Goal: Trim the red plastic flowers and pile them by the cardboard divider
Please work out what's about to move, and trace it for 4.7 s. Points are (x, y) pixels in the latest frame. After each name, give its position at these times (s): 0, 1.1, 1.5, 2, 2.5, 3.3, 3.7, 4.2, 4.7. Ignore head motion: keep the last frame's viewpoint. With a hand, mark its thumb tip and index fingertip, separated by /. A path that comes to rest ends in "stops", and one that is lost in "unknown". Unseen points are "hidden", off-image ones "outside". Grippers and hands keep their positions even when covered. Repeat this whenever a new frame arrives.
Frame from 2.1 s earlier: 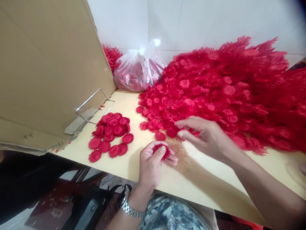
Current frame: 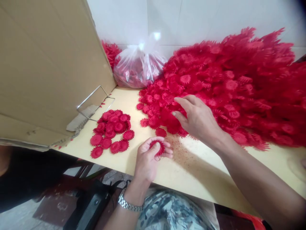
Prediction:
red plastic flower: (157, 148) (157, 149) (157, 150) (161, 148) (157, 144) (157, 145) (152, 142) (155, 146) (158, 151)
left hand: (162, 141)/(162, 140) (161, 142)/(161, 146) (160, 138)/(160, 148) (161, 141)/(163, 147) (151, 139)/(155, 147) (158, 136)/(158, 142) (151, 134)/(154, 134) (162, 140)/(160, 144) (160, 138)/(162, 142)
right hand: (177, 112)/(174, 105) (176, 114)/(169, 113) (156, 150)/(162, 149) (167, 140)/(164, 145) (164, 135)/(164, 140) (159, 140)/(165, 144) (168, 103)/(165, 103) (164, 136)/(164, 143) (180, 107)/(179, 112)

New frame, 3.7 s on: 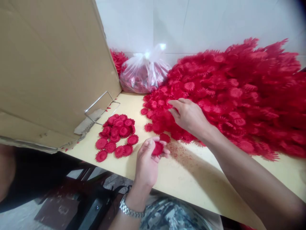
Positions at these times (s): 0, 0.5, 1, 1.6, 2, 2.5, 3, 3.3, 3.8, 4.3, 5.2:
red plastic flower: (157, 148) (160, 153) (163, 157) (171, 158) (163, 151) (162, 153) (164, 143) (162, 142) (163, 151) (160, 151) (162, 160)
left hand: (155, 141)/(159, 140) (166, 146)/(164, 150) (164, 144)/(167, 149) (170, 139)/(172, 152) (168, 145)/(167, 143) (165, 141)/(162, 151) (161, 139)/(162, 148) (162, 146)/(161, 139) (165, 150)/(162, 143) (166, 152)/(163, 142) (164, 148)/(165, 157)
right hand: (173, 110)/(169, 109) (169, 143)/(169, 149) (185, 114)/(183, 119) (171, 152)/(174, 154) (179, 109)/(180, 103) (167, 128)/(171, 130) (164, 130)/(171, 136) (173, 110)/(172, 109) (181, 105)/(175, 106) (169, 120)/(168, 121) (164, 157)/(168, 159)

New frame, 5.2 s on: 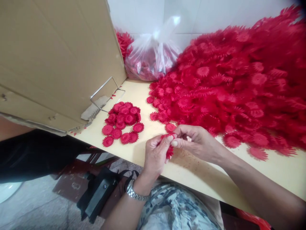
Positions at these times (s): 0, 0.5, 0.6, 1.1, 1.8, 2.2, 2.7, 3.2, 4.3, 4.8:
red plastic flower: (168, 147) (164, 144) (163, 143) (165, 144) (167, 142) (166, 143) (168, 149) (169, 145) (172, 148) (175, 145)
left hand: (171, 135)/(171, 145) (169, 138)/(169, 138) (167, 136)/(167, 140) (168, 133)/(167, 145) (168, 137)/(169, 139) (171, 139)/(170, 137) (171, 137)/(169, 148) (175, 142)/(169, 138) (168, 137)/(171, 149) (175, 143)/(177, 149)
right hand: (171, 143)/(175, 146) (187, 99)/(186, 90) (183, 108)/(180, 101) (163, 149)/(169, 145) (182, 126)/(177, 129) (202, 99)/(191, 95) (168, 146)/(175, 149) (211, 101)/(208, 105) (176, 143)/(177, 145) (178, 142)/(181, 138)

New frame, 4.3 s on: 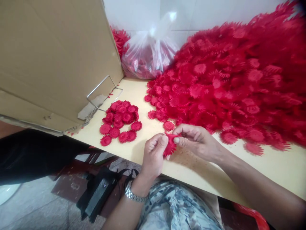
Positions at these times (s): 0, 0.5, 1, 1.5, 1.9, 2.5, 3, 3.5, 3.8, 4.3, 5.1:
red plastic flower: (169, 145) (172, 143) (169, 141) (154, 140) (163, 140) (170, 141) (170, 89) (168, 128) (165, 132) (170, 138) (172, 139)
thin red plastic flower: hidden hidden (178, 137) (186, 140) (186, 140) (187, 146) (221, 73) (215, 81) stops
left hand: (166, 135)/(168, 147) (172, 141)/(174, 146) (172, 141)/(174, 140) (161, 135)/(163, 139) (165, 134)/(165, 134) (181, 138)/(179, 141) (185, 80)/(179, 89) (166, 113)/(166, 111) (162, 128)/(165, 125) (164, 133)/(163, 138) (173, 134)/(171, 139)
right hand: (174, 140)/(174, 142) (175, 139)/(178, 135) (177, 140)/(176, 133) (183, 141)/(179, 129) (184, 139)/(187, 139) (181, 136)/(191, 146) (218, 70)/(219, 83) (198, 111)/(192, 111) (181, 129)/(179, 131) (171, 138)/(172, 137) (176, 140)/(180, 150)

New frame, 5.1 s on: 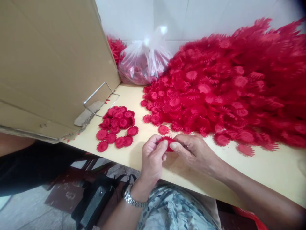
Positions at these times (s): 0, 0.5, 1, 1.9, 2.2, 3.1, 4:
red plastic flower: (167, 144) (169, 147) (165, 141) (172, 139) (170, 140) (192, 135) (199, 118)
left hand: (167, 139)/(166, 143) (165, 140)/(167, 152) (160, 140)/(160, 144) (169, 139)/(170, 141) (171, 141)/(170, 141) (164, 139)/(160, 140) (177, 116)/(177, 114)
right hand: (170, 144)/(175, 154) (169, 146)/(169, 144) (173, 140)/(173, 145) (177, 137)/(174, 135) (177, 136)/(177, 141) (190, 130)/(193, 136) (192, 110)/(192, 117)

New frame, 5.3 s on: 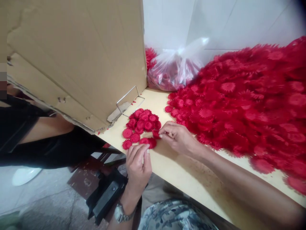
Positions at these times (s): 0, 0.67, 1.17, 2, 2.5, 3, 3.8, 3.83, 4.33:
left hand: (149, 152)/(152, 146) (171, 130)/(177, 154) (202, 126)/(219, 116) (220, 137)/(230, 119) (258, 163)/(256, 134) unknown
right hand: (162, 135)/(159, 139) (203, 159)/(196, 155) (215, 130)/(198, 112) (256, 140)/(235, 112) (300, 135)/(267, 108) outside outside outside (292, 176)/(280, 133)

